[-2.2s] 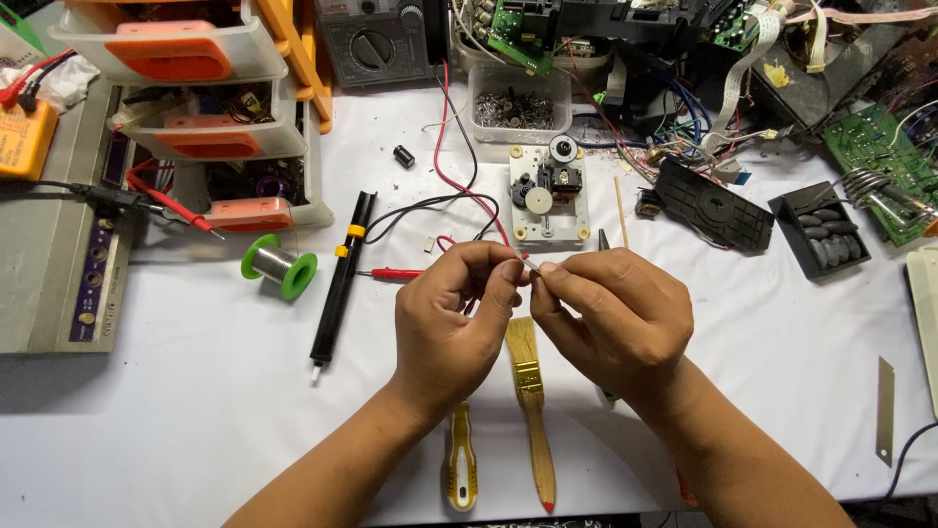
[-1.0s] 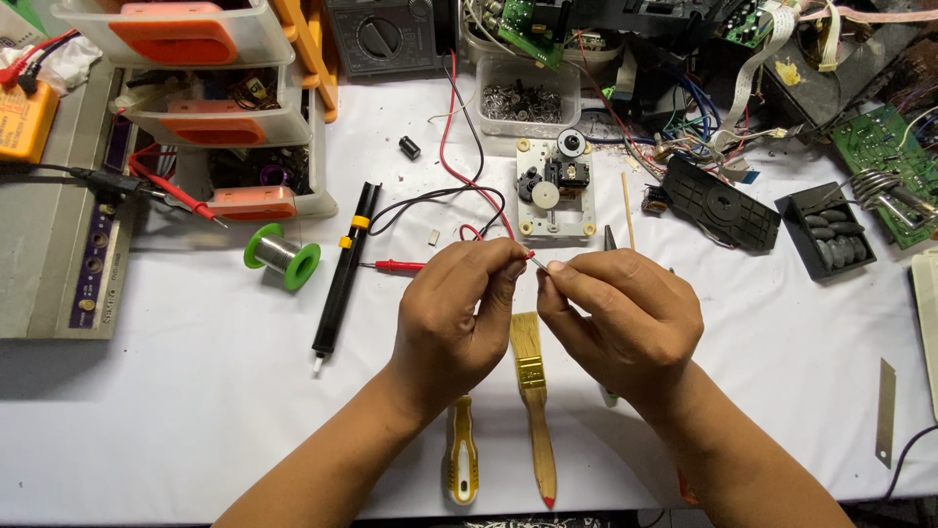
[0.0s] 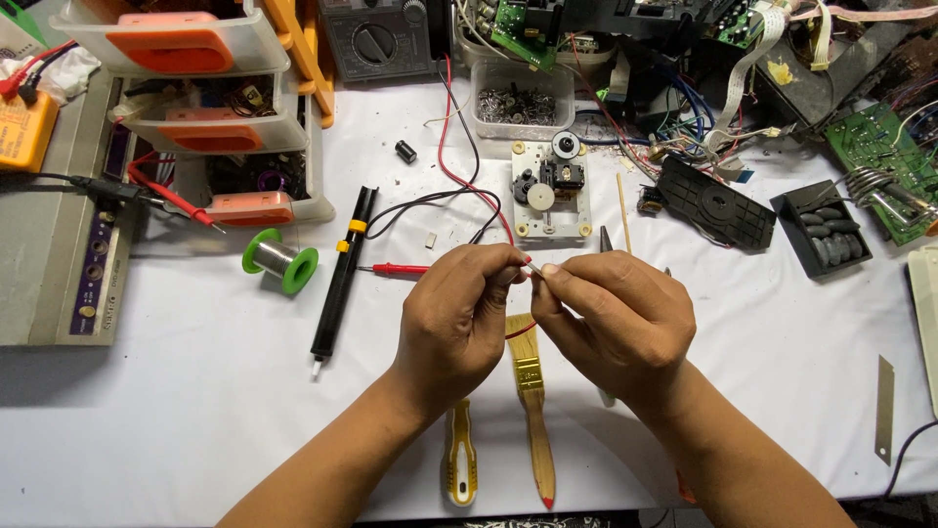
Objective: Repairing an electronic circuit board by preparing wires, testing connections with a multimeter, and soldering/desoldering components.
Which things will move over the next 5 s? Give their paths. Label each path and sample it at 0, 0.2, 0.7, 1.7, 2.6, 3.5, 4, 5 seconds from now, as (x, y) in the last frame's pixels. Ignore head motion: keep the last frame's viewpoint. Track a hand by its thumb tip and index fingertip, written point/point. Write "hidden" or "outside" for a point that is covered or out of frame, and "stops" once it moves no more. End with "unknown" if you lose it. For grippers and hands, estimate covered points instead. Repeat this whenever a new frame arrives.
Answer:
clear-handled craft knife: (538, 271) (538, 272) (541, 274) (543, 278) (544, 270) (651, 289) (713, 300) (713, 300)
left hand: (507, 263)/(529, 261) (508, 263)/(527, 262) (508, 263)/(532, 260) (526, 275)/(535, 275) (519, 266)/(530, 266) (503, 267)/(499, 266) (520, 293)/(517, 290) (543, 312)/(544, 311)
right hand: (550, 261)/(540, 279) (550, 262)/(543, 279) (548, 265)/(541, 280) (549, 267)/(544, 284) (552, 259)/(548, 278) (694, 253)/(698, 234) (537, 283)/(542, 281) (559, 283)/(558, 303)

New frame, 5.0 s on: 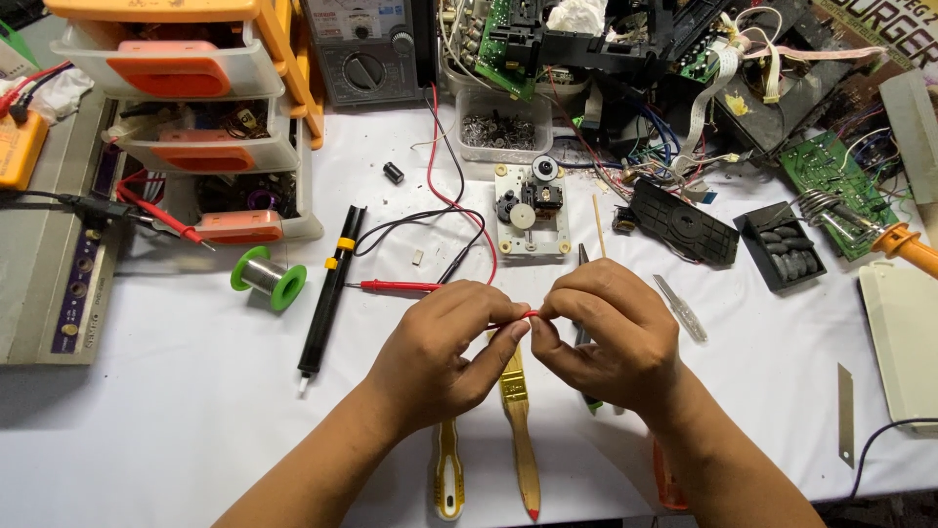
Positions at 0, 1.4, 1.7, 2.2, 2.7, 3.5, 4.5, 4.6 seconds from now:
left hand: (525, 324)/(526, 323) (507, 313)/(516, 319) (509, 317)/(514, 323) (508, 311)/(509, 324) (406, 238)/(423, 251) (487, 283)/(491, 274) (526, 323)/(533, 314) (527, 325)/(536, 316)
right hand: (540, 297)/(539, 315) (523, 313)/(533, 314) (525, 316)/(536, 323) (523, 320)/(541, 334) (547, 335)/(568, 349) (605, 250)/(599, 252) (540, 306)/(536, 314) (537, 307)/(536, 318)

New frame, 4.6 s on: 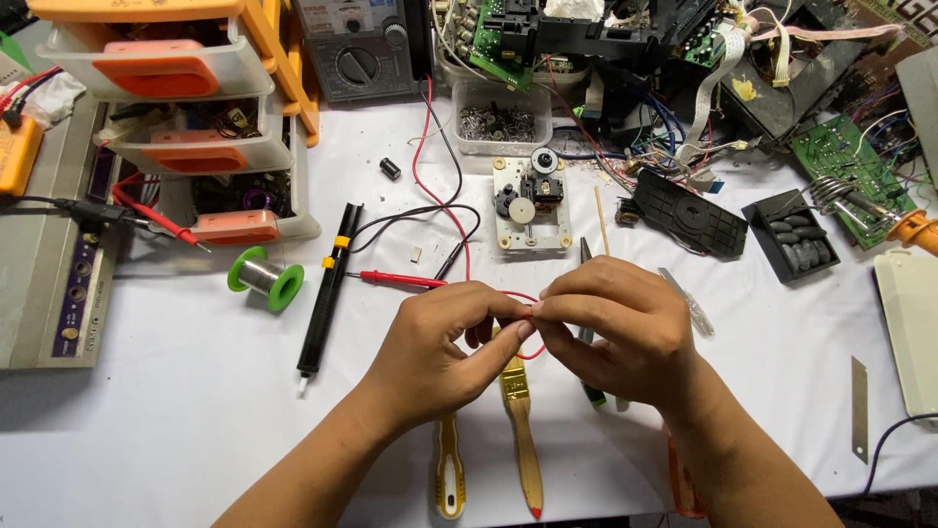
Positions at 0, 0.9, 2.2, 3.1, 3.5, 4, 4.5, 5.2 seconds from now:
red multimeter probe: (402, 279) (402, 279) (402, 280) (473, 281) (475, 284) (476, 287) stops
red lead wire: (466, 246) (462, 246) (467, 268) (487, 266) stops
left hand: (524, 324)/(533, 316) (513, 303)/(519, 298) (415, 274)/(419, 252) (454, 285)/(464, 273) (456, 285)/(466, 276) (457, 287)/(465, 280) (461, 290)/(469, 283) (465, 290)/(475, 283)
right hand: (534, 306)/(532, 318) (519, 325)/(522, 271) (536, 286)/(529, 285) (533, 284)/(531, 296) (531, 289)/(529, 302) (530, 289)/(528, 299) (533, 287)/(529, 297) (521, 300)/(514, 262)

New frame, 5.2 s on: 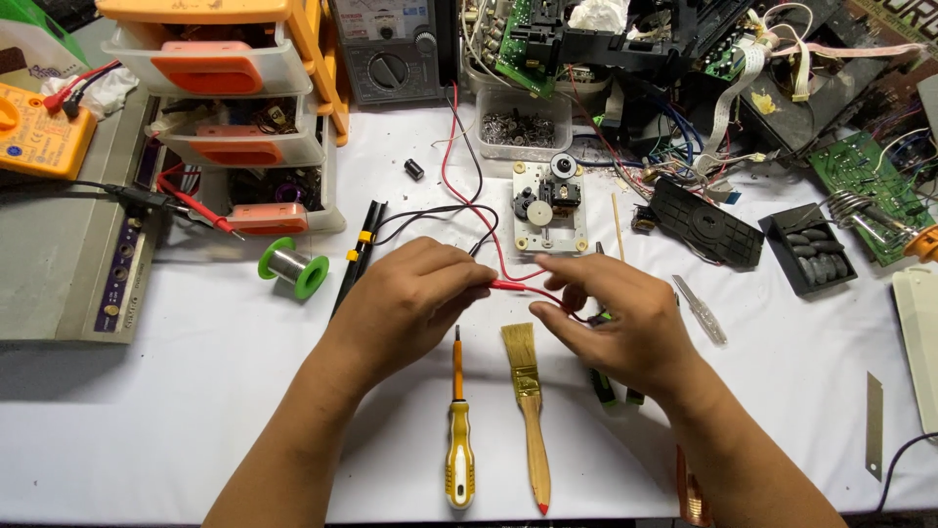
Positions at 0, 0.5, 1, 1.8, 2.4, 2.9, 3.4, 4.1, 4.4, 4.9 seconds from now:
red multimeter probe: (500, 285) (496, 283) (498, 281) (505, 288) (508, 291) (507, 292) (511, 289) (519, 297) stops
left hand: (482, 286)/(493, 279) (481, 281)/(490, 277) (482, 281)/(491, 275) (491, 287)/(497, 284) (491, 290)/(497, 288) (493, 287)/(497, 289) (504, 290)/(511, 272) (512, 290)/(516, 286) (512, 290)/(515, 292) (505, 281)/(507, 291)
right hand: (537, 296)/(532, 259) (536, 297)/(531, 275) (547, 288)/(542, 275) (539, 292)/(537, 280) (540, 292)/(534, 292) (539, 292)/(530, 295) (545, 293)/(537, 285) (544, 296)/(528, 294) stops

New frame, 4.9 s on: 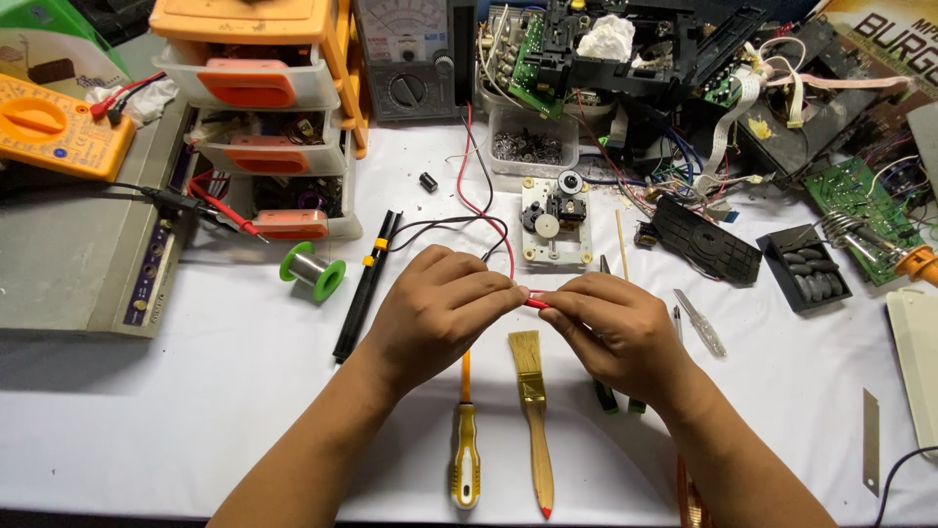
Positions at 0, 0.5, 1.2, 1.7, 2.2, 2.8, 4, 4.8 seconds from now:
red multimeter probe: (531, 302) (529, 300) (520, 288) (497, 252) (586, 289) (621, 252) (592, 281) (574, 261)
red lead wire: (511, 261) (512, 263) (512, 257) (519, 273) (534, 266) (517, 224) (566, 263) (589, 235)
black multimeter probe: (485, 257) (485, 257) (485, 257) (485, 257) (485, 257) (488, 260) (465, 230) (499, 246)
left hand: (516, 287)/(518, 296) (514, 290)/(517, 294) (505, 276)/(509, 277) (480, 256)/(491, 249) (541, 311)/(541, 268) (472, 289)/(487, 286) (490, 278)/(512, 269) (517, 283)/(523, 279)
right hand: (548, 298)/(533, 297) (547, 301)/(539, 298) (553, 294)/(547, 288) (591, 278)/(608, 265) (574, 291)/(560, 286) (608, 251)/(592, 248) (560, 294)/(557, 281) (621, 257)/(604, 239)

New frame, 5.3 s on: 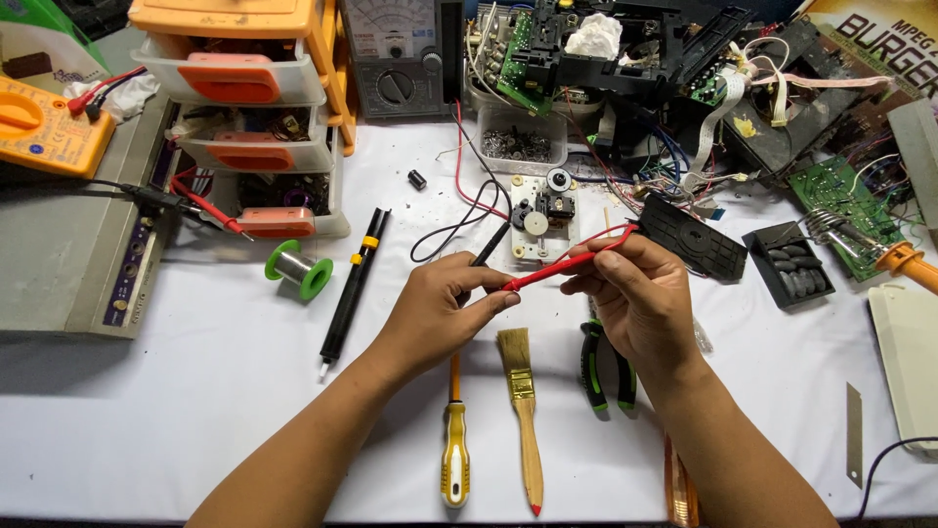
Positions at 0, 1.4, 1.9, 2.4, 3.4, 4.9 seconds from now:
red multimeter probe: (560, 267) (572, 272) (566, 266) (571, 262) (579, 265) (576, 258)
black multimeter probe: (490, 246) (486, 253) (479, 239) (459, 234) (486, 247) (470, 238)
left hand: (508, 294)/(513, 280) (511, 297)/(516, 287) (516, 293)/(515, 266) (479, 266)/(498, 217) (519, 300)/(528, 281) (505, 290)/(514, 245)
right hand: (605, 257)/(596, 244) (619, 253)/(621, 251) (606, 254)/(610, 249) (616, 247)/(616, 240) (612, 250)/(615, 246) (616, 240)/(623, 240)

